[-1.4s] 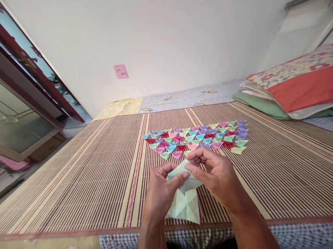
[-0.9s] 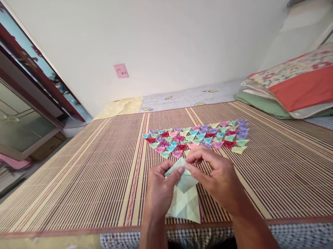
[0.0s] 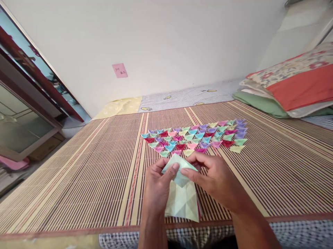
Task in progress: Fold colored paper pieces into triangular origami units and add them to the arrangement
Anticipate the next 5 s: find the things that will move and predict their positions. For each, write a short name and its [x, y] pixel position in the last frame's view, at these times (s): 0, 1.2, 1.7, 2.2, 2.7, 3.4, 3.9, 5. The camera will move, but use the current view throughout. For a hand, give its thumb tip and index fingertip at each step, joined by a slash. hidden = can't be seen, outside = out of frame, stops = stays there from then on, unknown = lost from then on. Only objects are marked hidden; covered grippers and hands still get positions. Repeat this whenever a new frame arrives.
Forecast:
light green folded origami paper: [180, 169] [190, 168] [188, 180] [180, 156] [175, 164] [177, 172] [178, 167] [178, 162]
left hand: [179, 162]/[179, 167] [172, 160]/[176, 166] [193, 173]/[189, 178] [177, 157]/[176, 159] [171, 157]/[170, 160] [178, 163]/[174, 169] [176, 161]/[180, 167] [180, 160]/[180, 160]
right hand: [182, 167]/[187, 170] [193, 154]/[196, 165] [183, 167]/[188, 175] [186, 157]/[185, 162] [181, 166]/[177, 165] [184, 176]/[181, 182] [181, 165]/[186, 174] [182, 159]/[184, 166]

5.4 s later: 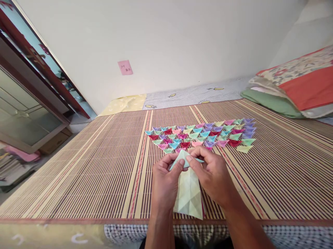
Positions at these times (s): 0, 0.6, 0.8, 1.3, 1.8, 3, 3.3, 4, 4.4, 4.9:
light green folded origami paper: [184, 159] [185, 159] [185, 159] [186, 160] [185, 163] [179, 155] [171, 155] [196, 163] [185, 156] [190, 165]
left hand: [187, 158]/[187, 157] [186, 155]/[186, 160] [186, 156]/[186, 161] [184, 155]/[187, 163] [180, 154]/[182, 160] [172, 153]/[173, 161] [168, 152]/[168, 160] [189, 156]/[189, 164] [182, 153]/[178, 158] [186, 157]/[184, 163]
right hand: [188, 155]/[191, 164] [188, 156]/[190, 164] [188, 156]/[190, 164] [188, 157]/[191, 163] [183, 159]/[189, 158] [177, 166]/[185, 176] [181, 177]/[187, 183] [204, 142]/[203, 154] [188, 157]/[187, 157] [187, 160]/[179, 159]

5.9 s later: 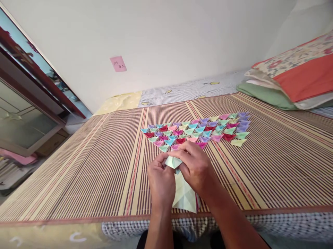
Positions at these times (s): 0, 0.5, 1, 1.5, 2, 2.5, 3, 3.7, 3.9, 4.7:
light green folded origami paper: [174, 162] [170, 159] [165, 157] [171, 161] [182, 162] [174, 157] [181, 154] [182, 158] [184, 160] [187, 162]
left hand: [176, 162]/[179, 154] [176, 157]/[171, 148] [161, 152]/[161, 148] [167, 152]/[164, 154] [173, 152]/[175, 161] [166, 150]/[168, 155] [162, 148]/[176, 157] [179, 153]/[180, 160] [182, 155]/[182, 166] [180, 155]/[179, 165]
right hand: [177, 155]/[167, 154] [175, 158]/[166, 155] [172, 165]/[159, 159] [175, 152]/[173, 159] [184, 146]/[185, 159] [175, 156]/[189, 168] [186, 149]/[196, 164] [184, 149]/[179, 151] [182, 152]/[181, 157] [185, 147]/[186, 155]

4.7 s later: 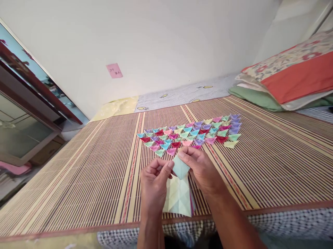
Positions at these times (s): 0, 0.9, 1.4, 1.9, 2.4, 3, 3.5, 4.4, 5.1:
light green folded origami paper: [180, 166] [168, 158] [170, 160] [170, 159] [166, 159] [171, 162] [173, 165] [174, 168] [169, 164]
left hand: [173, 160]/[173, 169] [164, 165]/[166, 155] [162, 162]/[169, 158] [161, 162]/[165, 157] [163, 161]/[163, 157] [167, 161]/[172, 165] [168, 160]/[168, 163] [168, 159]/[171, 161] [164, 157]/[165, 163]
right hand: [177, 151]/[179, 160] [178, 162]/[173, 154] [176, 160]/[174, 159] [172, 167]/[167, 169] [172, 164]/[169, 159] [175, 158]/[175, 162] [174, 157]/[175, 164] [174, 156]/[175, 163] [172, 160]/[174, 168]

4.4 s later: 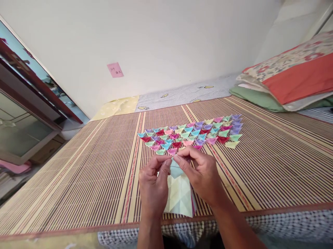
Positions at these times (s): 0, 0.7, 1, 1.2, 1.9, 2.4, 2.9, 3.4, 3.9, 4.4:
light green folded origami paper: [176, 168] [171, 163] [172, 165] [171, 165] [186, 182] outside outside hidden hidden hidden
left hand: [170, 159]/[173, 161] [166, 157]/[166, 163] [166, 157]/[168, 160] [167, 157]/[170, 158] [183, 170]/[184, 171] [228, 242]/outside outside unknown
right hand: [176, 156]/[177, 163] [174, 159]/[176, 168] [176, 158]/[179, 170] [175, 159]/[175, 168] [185, 167]/[188, 178] [234, 211]/[243, 233] outside unknown

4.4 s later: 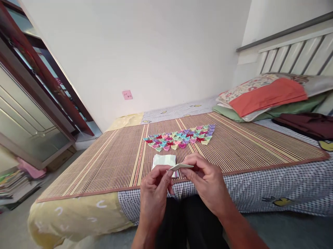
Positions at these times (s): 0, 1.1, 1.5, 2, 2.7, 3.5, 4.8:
light green folded origami paper: [180, 167] [175, 166] [176, 166] [178, 165] [178, 171] [179, 175] [179, 171]
left hand: [174, 169]/[176, 170] [170, 171]/[175, 175] [172, 170]/[171, 170] [175, 169]/[172, 167] [180, 170]/[179, 170] [185, 173]/[184, 178] [176, 171]/[179, 178]

